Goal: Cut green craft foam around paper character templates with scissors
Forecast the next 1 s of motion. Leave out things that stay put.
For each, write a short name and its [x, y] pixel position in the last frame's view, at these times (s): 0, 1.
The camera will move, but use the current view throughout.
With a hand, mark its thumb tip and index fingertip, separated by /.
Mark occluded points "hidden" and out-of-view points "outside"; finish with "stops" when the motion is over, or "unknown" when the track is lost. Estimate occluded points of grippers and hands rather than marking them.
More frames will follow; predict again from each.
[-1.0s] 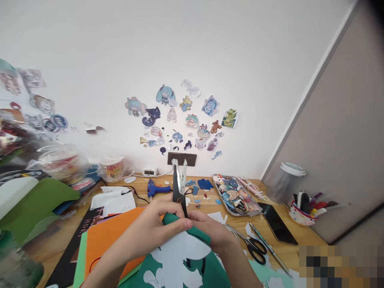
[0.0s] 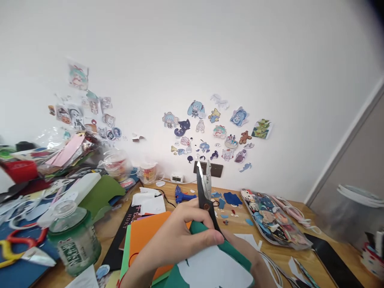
large black-handled scissors: [206, 206] [260, 214]
green foam sheet with white paper character template: [207, 266] outside
left hand: [225, 233]/[214, 244] [231, 262]/[207, 269]
right hand: [207, 264]/[201, 256] outside/[239, 263]

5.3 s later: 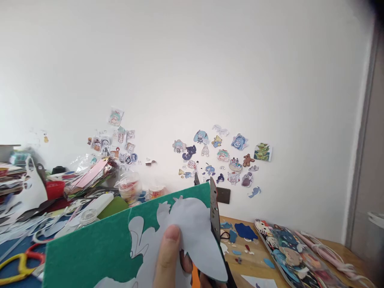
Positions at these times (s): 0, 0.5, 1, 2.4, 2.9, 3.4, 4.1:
green foam sheet with white paper character template: hidden hidden [192, 232] [132, 214] [152, 214] [145, 224] [129, 228]

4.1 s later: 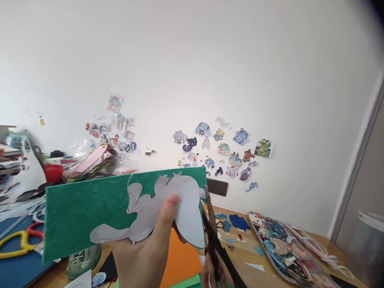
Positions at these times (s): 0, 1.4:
large black-handled scissors: [212, 235] [310, 257]
green foam sheet with white paper character template: [131, 211] [172, 191]
left hand: [172, 195]/[157, 193] [186, 188]/[177, 188]
right hand: outside/[208, 281] [217, 263]/[242, 262]

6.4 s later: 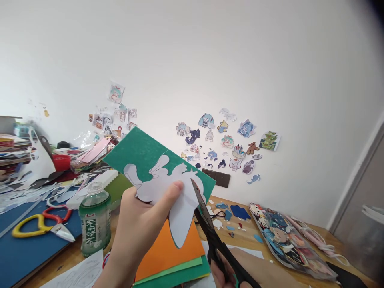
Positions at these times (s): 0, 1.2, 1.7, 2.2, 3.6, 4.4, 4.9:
large black-handled scissors: hidden [206, 228] [206, 225] [213, 221] [300, 206] [313, 211] [356, 245]
green foam sheet with white paper character template: [159, 174] [156, 176] [154, 179] [150, 178] [227, 252] [240, 266] [239, 260]
left hand: [181, 181]/[174, 197] [180, 188]/[174, 200] [178, 187]/[172, 200] [174, 176]/[164, 205] [225, 226]/[226, 214] [240, 229]/[231, 230] [240, 226]/[236, 228]

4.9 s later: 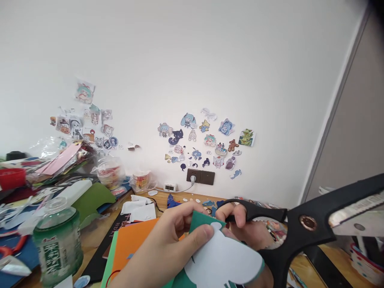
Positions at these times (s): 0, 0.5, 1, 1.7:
large black-handled scissors: [307, 224] [325, 226] [321, 226] [316, 221]
green foam sheet with white paper character template: [215, 258] [206, 269] [208, 269] [211, 269]
left hand: [215, 223]/[213, 225] [219, 242]/[210, 246] [221, 240]/[211, 245] [217, 239]/[211, 248]
right hand: [220, 224]/[233, 227] [234, 254]/[242, 252] [227, 251]/[238, 248] [228, 236]/[243, 241]

